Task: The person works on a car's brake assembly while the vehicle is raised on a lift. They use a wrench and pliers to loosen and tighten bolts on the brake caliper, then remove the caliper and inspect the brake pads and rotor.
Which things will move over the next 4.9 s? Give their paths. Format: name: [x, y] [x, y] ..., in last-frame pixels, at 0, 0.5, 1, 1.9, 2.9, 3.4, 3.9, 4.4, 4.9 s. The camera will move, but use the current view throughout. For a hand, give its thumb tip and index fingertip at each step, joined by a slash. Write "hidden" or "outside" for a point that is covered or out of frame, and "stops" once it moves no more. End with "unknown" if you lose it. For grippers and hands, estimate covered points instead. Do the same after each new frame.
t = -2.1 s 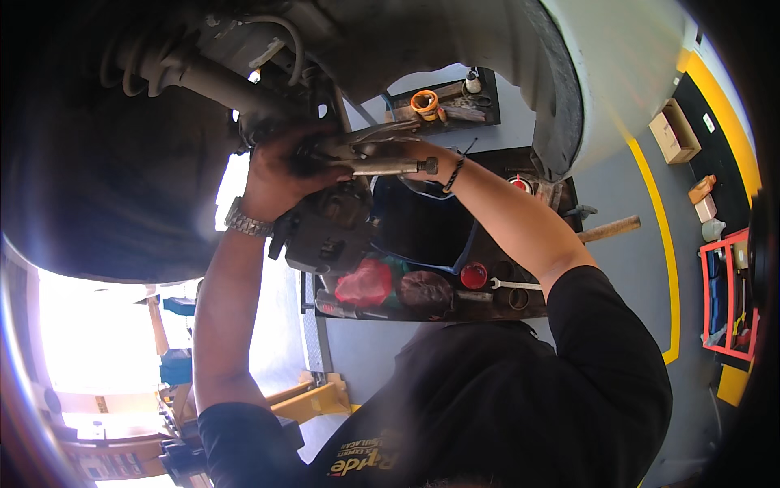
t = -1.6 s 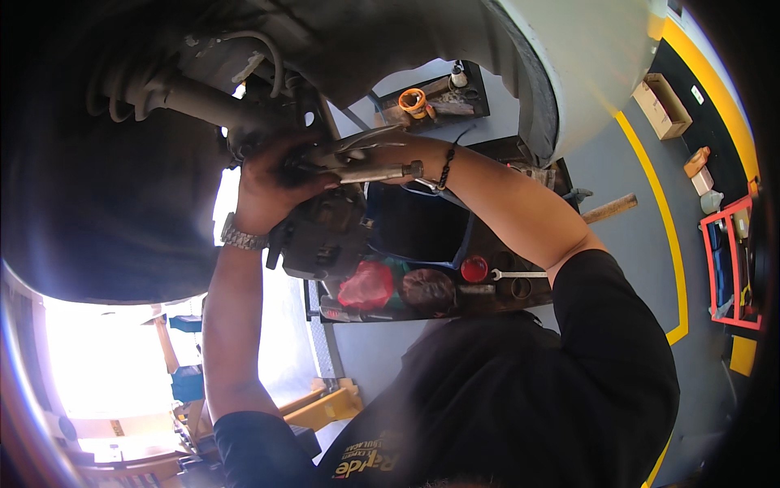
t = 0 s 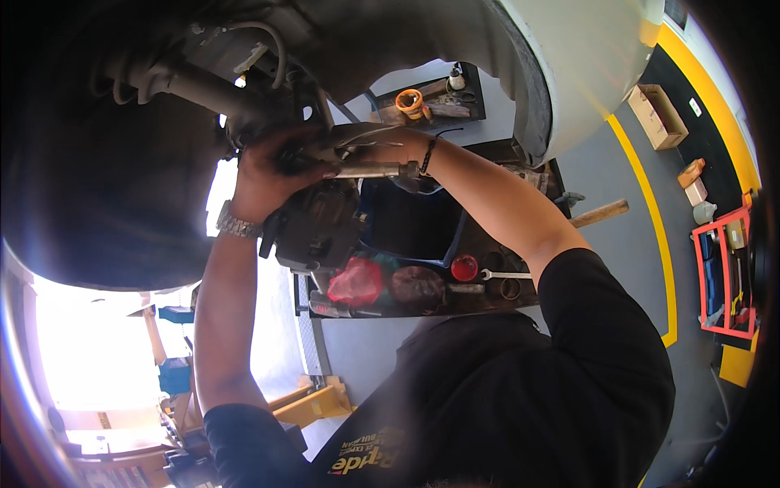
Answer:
left hand: [319, 172]/[311, 126] [326, 174]/[315, 128] [333, 179]/[320, 131] [334, 172]/[319, 131] stops
right hand: [344, 159]/[325, 146] [351, 158]/[332, 149] [332, 152]/[318, 149] [339, 171]/[318, 156] [345, 153]/[326, 151] [337, 155]/[318, 148] [330, 157]/[317, 156] [350, 155]/[329, 147] [349, 148]/[343, 156]

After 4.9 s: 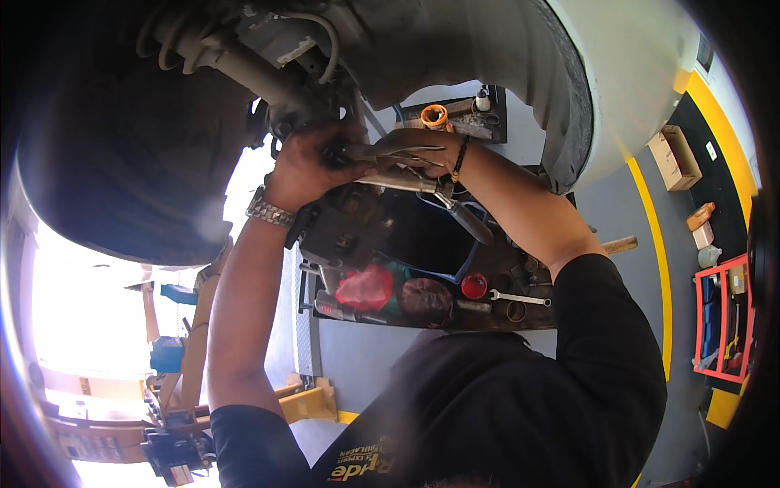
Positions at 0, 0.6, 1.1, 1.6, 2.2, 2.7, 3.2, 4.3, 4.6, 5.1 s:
left hand: [364, 172]/[358, 131] [368, 172]/[358, 133] [361, 161]/[356, 133] stops
right hand: [380, 154]/[372, 161] [376, 153]/[357, 154] [380, 154]/[360, 149] [368, 158]/[353, 150] [365, 160]/[351, 151] [363, 160]/[346, 148] [362, 158]/[344, 146] [383, 165]/[367, 158] [376, 169]/[367, 159] [371, 161]/[365, 160]

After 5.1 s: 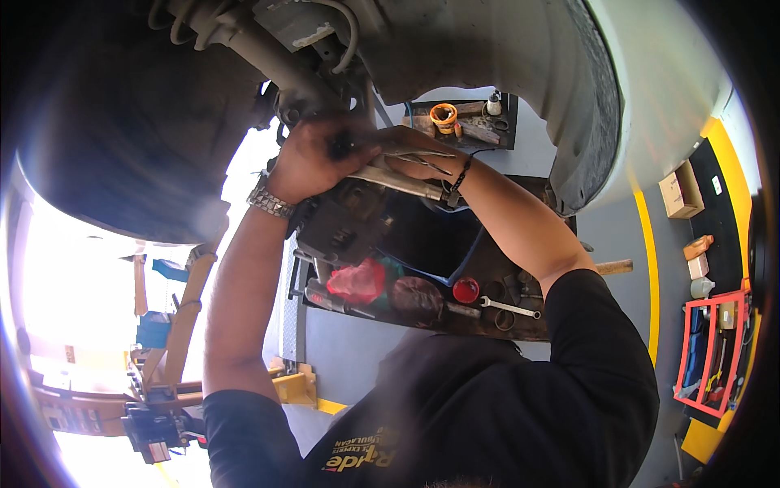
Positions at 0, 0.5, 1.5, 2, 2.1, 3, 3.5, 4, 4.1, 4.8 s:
left hand: [366, 152]/[367, 129] [364, 150]/[365, 129] [372, 153]/[366, 130] [369, 148]/[364, 129] [371, 148]/[365, 130] [370, 147]/[365, 129] [363, 143]/[363, 127] [378, 143]/[378, 127] [384, 148]/[386, 132] [393, 140]/[384, 140]
right hand: [377, 156]/[371, 154] [376, 162]/[358, 148] [385, 165]/[374, 148] [377, 161]/[367, 153] [378, 164]/[366, 151] [376, 160]/[361, 140] [371, 159]/[366, 152] [369, 136]/[360, 114] [378, 126]/[372, 103] [391, 183]/[390, 165]

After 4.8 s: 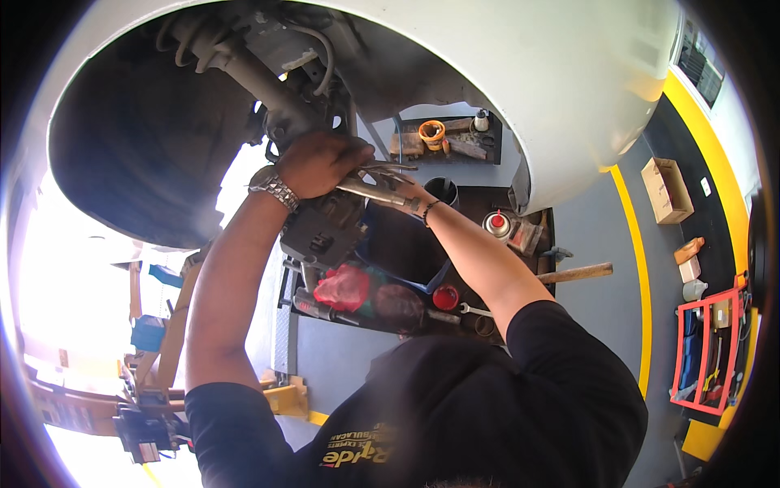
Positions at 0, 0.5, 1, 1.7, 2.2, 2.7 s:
right hand: [374, 196]/[374, 179] [384, 202]/[388, 197] [409, 218]/[412, 212] [383, 205]/[387, 200] [384, 204]/[391, 200] [399, 215]/[406, 213]

